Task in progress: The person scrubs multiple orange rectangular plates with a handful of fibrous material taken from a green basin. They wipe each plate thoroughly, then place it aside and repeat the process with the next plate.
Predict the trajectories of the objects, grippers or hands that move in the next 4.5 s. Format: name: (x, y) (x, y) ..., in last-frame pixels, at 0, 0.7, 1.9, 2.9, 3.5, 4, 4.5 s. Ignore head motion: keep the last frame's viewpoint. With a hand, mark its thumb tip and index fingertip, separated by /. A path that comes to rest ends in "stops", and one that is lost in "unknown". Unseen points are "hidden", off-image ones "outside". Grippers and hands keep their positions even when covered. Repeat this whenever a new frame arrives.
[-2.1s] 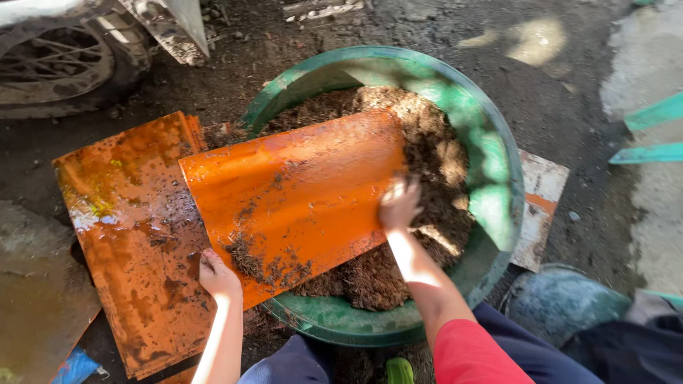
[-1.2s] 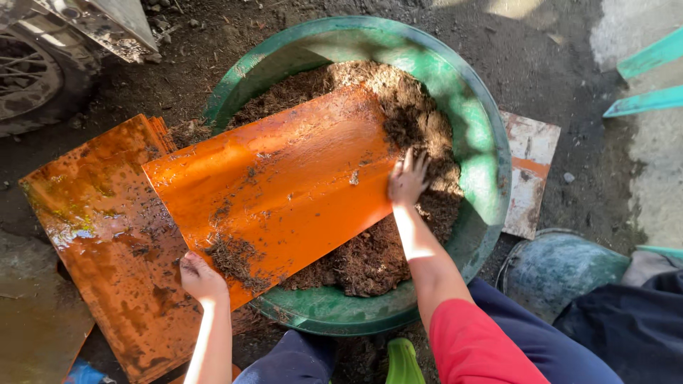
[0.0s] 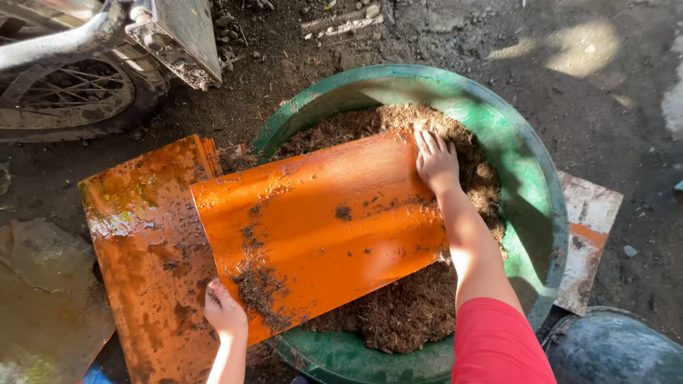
orange rectangular plate: (318, 229) (328, 222) (325, 231) (317, 229) (343, 213) (348, 211) (341, 209)
handful of brown fibrous material: (435, 139) (485, 202) (447, 157) (416, 185) (283, 159) (229, 168) (278, 270)
left hand: (216, 284)/(222, 281) (232, 266)/(242, 275) (238, 271)/(243, 279) (229, 277)/(238, 280) (237, 265)/(244, 251) (239, 265)/(245, 247) (219, 257)/(243, 253)
right hand: (422, 154)/(419, 132) (474, 247)/(468, 212) (430, 155)/(449, 154) (401, 195)/(408, 183) (276, 182)/(272, 163) (230, 197)/(220, 177) (290, 287)/(277, 281)

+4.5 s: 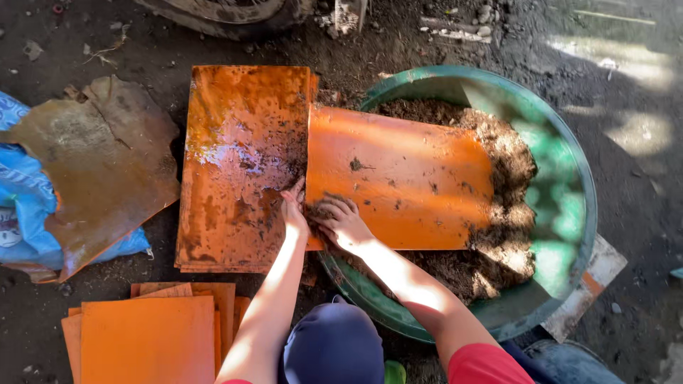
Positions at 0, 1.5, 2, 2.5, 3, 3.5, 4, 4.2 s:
orange rectangular plate: (397, 181) (388, 183) (383, 185) (384, 194) (366, 193) (356, 192) (365, 182) (368, 176)
handful of brown fibrous material: (323, 211) (425, 230) (330, 172) (318, 147) (483, 161) (461, 138) (467, 227) (377, 212)
left hand: (282, 179)/(297, 186) (284, 180)/(297, 180) (285, 192)/(288, 184) (299, 207)/(284, 191) (293, 209)/(280, 192) (291, 207)/(275, 198) (287, 196)/(280, 190) (289, 191)/(282, 187)
right hand: (328, 229)/(319, 220) (411, 223)/(411, 220) (317, 183)/(317, 167) (300, 165)/(302, 144) (458, 154)/(473, 138) (444, 146)/(452, 134) (456, 220)/(468, 209) (353, 217)/(373, 198)

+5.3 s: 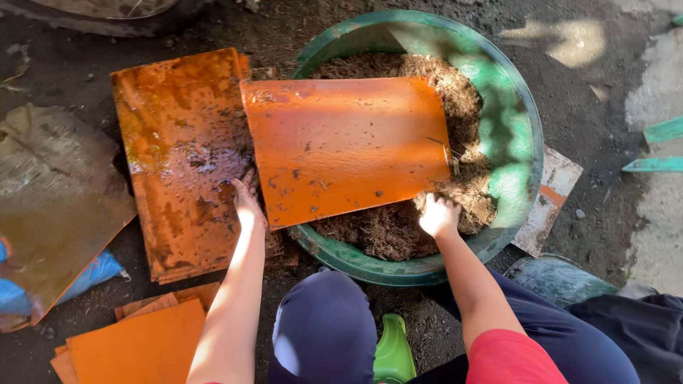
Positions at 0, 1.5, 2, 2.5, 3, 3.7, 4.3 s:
orange rectangular plate: (347, 147) (345, 156) (335, 146) (325, 145) (329, 140) (332, 143) (330, 149)
handful of brown fibrous material: (440, 199) (361, 119) (292, 173) (391, 175) (405, 178) (279, 201) (296, 136)
left hand: (232, 177)/(248, 170) (265, 212)/(255, 202) (249, 210)/(238, 199) (246, 212)/(233, 202) (242, 208)/(230, 195) (210, 213)/(227, 194) (253, 176)/(245, 169)
right hand: (424, 212)/(434, 192) (342, 118)/(346, 114) (265, 176)/(275, 153) (375, 170)/(402, 167) (392, 175)/(400, 164) (259, 229)/(252, 203) (277, 156)/(274, 134)

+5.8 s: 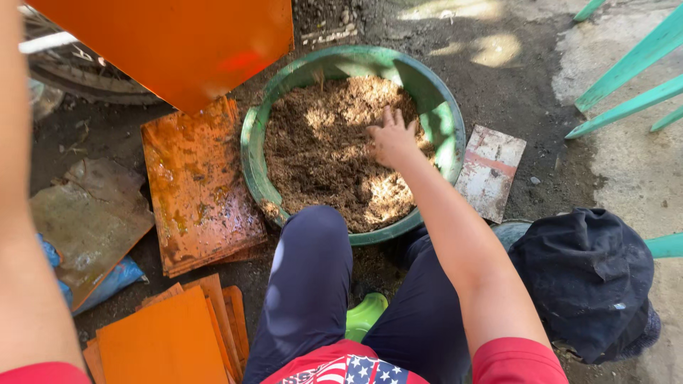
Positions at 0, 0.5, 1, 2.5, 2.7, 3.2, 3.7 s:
right hand: (364, 145)/(367, 124) (381, 135)/(385, 116) (389, 131)/(392, 112) (402, 158)/(405, 136) (396, 156)/(396, 134) (395, 152)/(397, 131) (391, 152)/(393, 130)

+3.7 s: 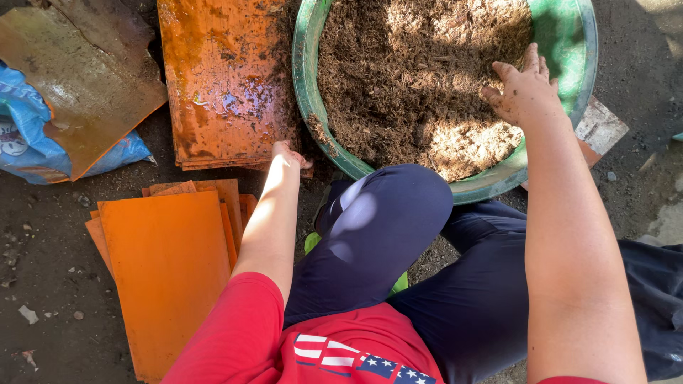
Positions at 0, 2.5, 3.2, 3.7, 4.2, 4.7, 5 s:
orange rectangular plate: (228, 73) hidden (339, 67) (293, 101) (286, 113) (282, 111) (283, 103)
right hand: (483, 93)/(495, 61) (488, 69)/(506, 37) (494, 116)/(499, 100) (471, 37)/(470, 18) (459, 42)/(474, 31) (455, 92)/(482, 66) (445, 100)/(456, 60)

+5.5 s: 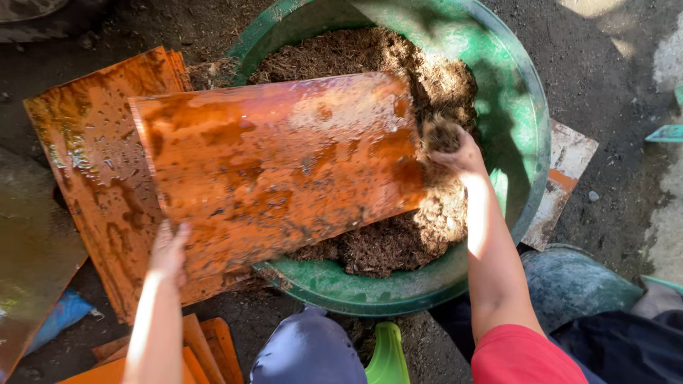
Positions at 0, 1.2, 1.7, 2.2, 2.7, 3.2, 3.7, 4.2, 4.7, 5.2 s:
orange rectangular plate: (280, 171) (293, 150) (294, 148) (296, 152) (293, 156) (295, 158) (292, 162) (319, 154) (338, 147) (331, 149)
handful of brown fibrous material: (442, 138) (338, 172) (347, 183) (284, 191) (357, 120) (370, 180) (383, 135) (342, 201) (288, 220) (239, 190)
left hand: (181, 222)/(168, 214) (199, 202)/(190, 201) (201, 200)/(197, 199) (205, 203)/(194, 202) (201, 210)/(192, 208) (203, 209)/(199, 208) (203, 210)/(198, 208) (194, 222)/(203, 203) (210, 253)/(221, 225) (199, 237)/(214, 221)
right hand: (421, 157)/(432, 126) (324, 174)/(343, 171) (349, 204)/(352, 192) (257, 204)/(270, 169) (329, 132)/(337, 119) (351, 196)/(362, 170) (367, 144)/(373, 123) (328, 227)/(329, 205) (273, 264)/(255, 237) (217, 222)/(201, 201)

